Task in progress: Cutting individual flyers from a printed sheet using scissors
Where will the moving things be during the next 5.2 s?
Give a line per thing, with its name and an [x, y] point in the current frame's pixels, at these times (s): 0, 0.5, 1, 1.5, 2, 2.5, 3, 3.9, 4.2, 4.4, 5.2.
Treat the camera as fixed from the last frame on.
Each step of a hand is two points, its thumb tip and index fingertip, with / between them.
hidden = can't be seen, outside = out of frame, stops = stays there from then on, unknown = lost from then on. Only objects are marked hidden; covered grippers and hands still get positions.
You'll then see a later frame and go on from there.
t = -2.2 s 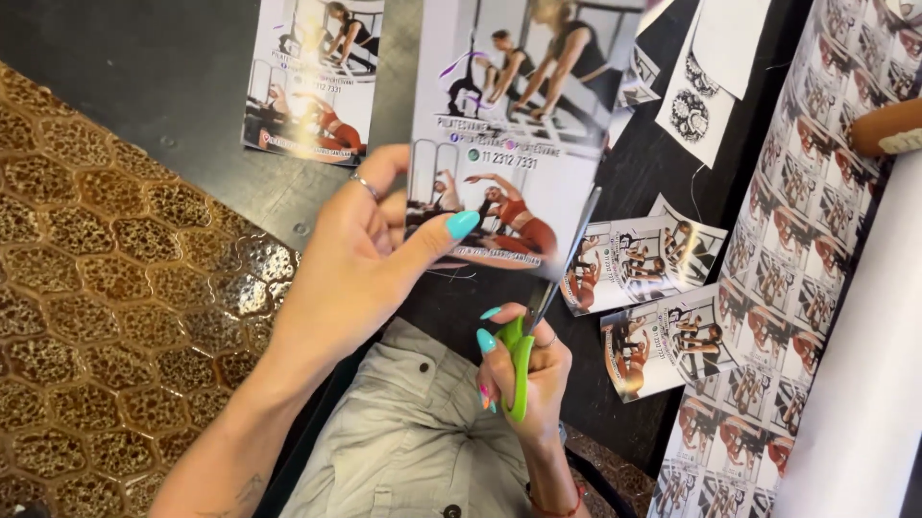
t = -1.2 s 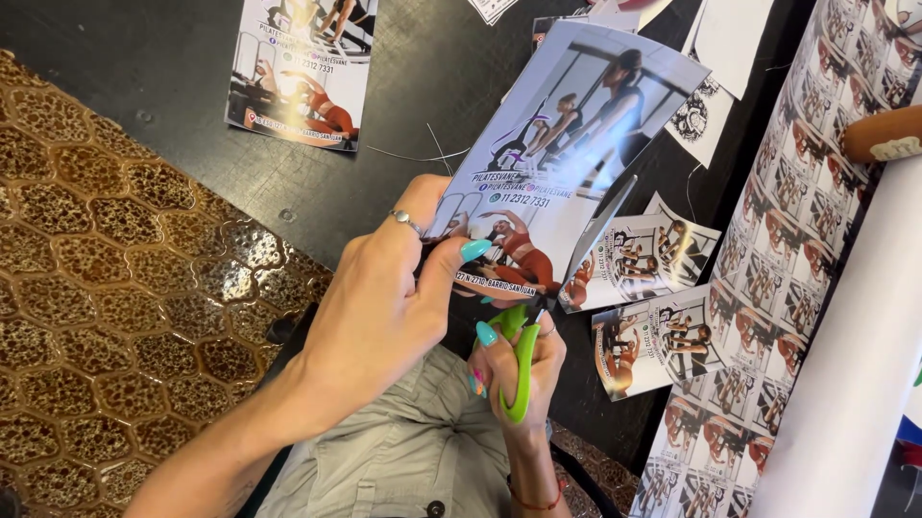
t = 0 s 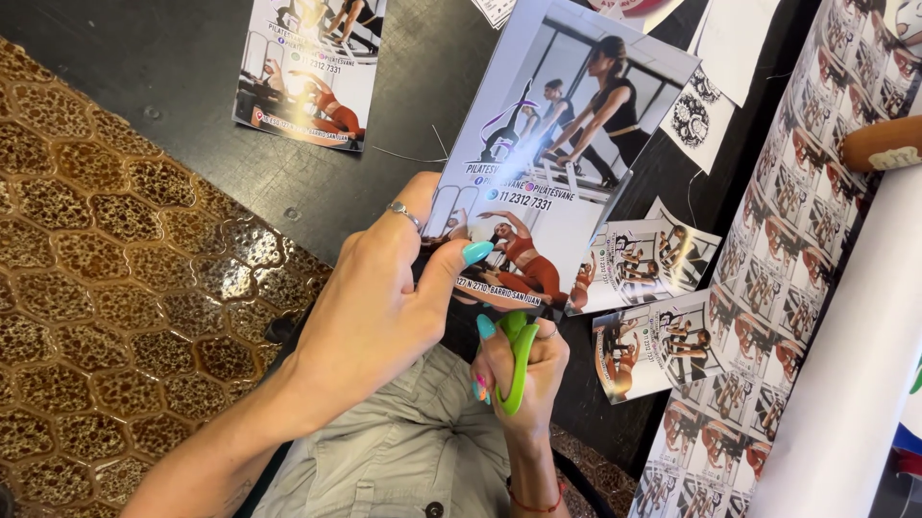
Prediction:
glossy pilates flyer: [547, 161] [563, 182] [570, 197] [567, 195] [564, 198] [564, 197] [576, 211] [277, 93] [405, 245] [455, 327] [562, 181]
green-handled scissors: [537, 305] [574, 290] [595, 276] [591, 272] [586, 271] [585, 268] [604, 263] [500, 328] [651, 264] [621, 246] [695, 282]
left hand: [456, 245]/[479, 208] [465, 264]/[487, 233] [474, 266]/[494, 220] [473, 265]/[498, 218] [472, 265]/[495, 222] [470, 266]/[494, 223] [482, 276]/[496, 247] [187, 177]/[76, 56] [287, 209]/[347, 153] [415, 250]/[468, 228] [535, 274]/[530, 267]
right hand: [483, 319]/[500, 367] [516, 326]/[546, 281] [513, 323]/[567, 287] [522, 324]/[571, 286] [521, 315]/[553, 292] [515, 320]/[560, 295] [535, 318]/[579, 282] [555, 361]/[406, 359] [598, 307]/[582, 240] [540, 295]/[578, 242] [598, 265]/[636, 259]

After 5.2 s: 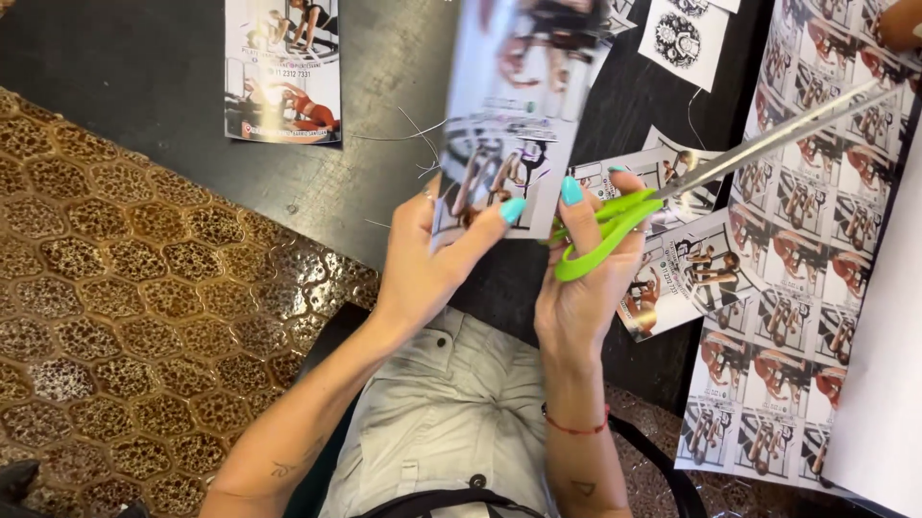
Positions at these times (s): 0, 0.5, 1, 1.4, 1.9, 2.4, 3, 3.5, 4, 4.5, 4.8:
glossy pilates flyer: [511, 115] [458, 96] [421, 86] [414, 71] [410, 72] [409, 70] [403, 69] [407, 72] [425, 76] [431, 79] [436, 81]
green-handled scissors: [677, 189] [646, 171] [509, 263] [503, 257] [504, 261] [504, 262] [504, 262] [508, 266] stops
left hand: [507, 211]/[501, 206] [509, 199]/[498, 188] [473, 171]/[476, 152] [467, 164]/[474, 157] [464, 168]/[473, 151] [462, 168]/[470, 154] [460, 170]/[467, 147] [463, 174]/[470, 153] [464, 178]/[476, 164] [466, 185]/[479, 169] [468, 189]/[483, 177]
right hand: [574, 193]/[616, 182] [558, 197]/[589, 166] [464, 313]/[469, 263] [464, 301]/[460, 270] [462, 303]/[459, 272] [462, 303]/[461, 274] [462, 305]/[461, 275] [467, 310]/[464, 279] [464, 306]/[463, 285] [465, 303]/[466, 289] [464, 305]/[467, 292]

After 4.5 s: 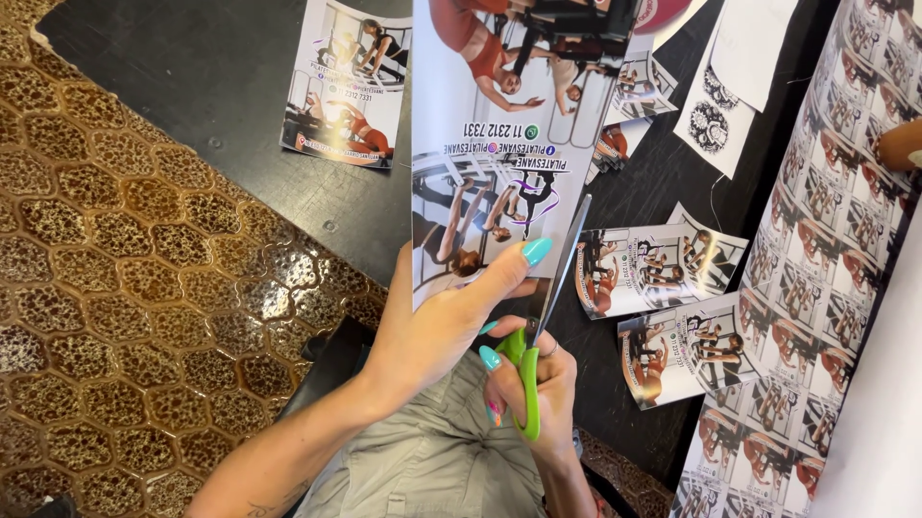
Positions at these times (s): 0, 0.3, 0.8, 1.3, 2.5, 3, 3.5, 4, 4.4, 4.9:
glossy pilates flyer: [514, 145] [517, 147] [540, 159] [594, 203] [589, 201] [611, 216] [600, 254] [590, 246] stops
green-handled scissors: [536, 328] [534, 329] [541, 329] [585, 326] [580, 316] [592, 329] [625, 304] [614, 290] [609, 288] [599, 287]
left hand: [532, 251]/[540, 234] [532, 254]/[542, 241] [544, 259]/[553, 251] [580, 304]/[578, 321] [576, 300]/[550, 321] [563, 308]/[571, 233] [514, 293]/[548, 249] [509, 289]/[533, 255] [505, 290]/[537, 252] [501, 288]/[532, 254]
right hand: [487, 353]/[489, 338] [485, 354]/[489, 341] [490, 357]/[495, 338] [531, 349]/[545, 351] [528, 345]/[543, 362] [543, 344]/[547, 339] [581, 336]/[560, 319] [558, 318]/[560, 315] [552, 326]/[556, 320] [542, 325]/[555, 324]

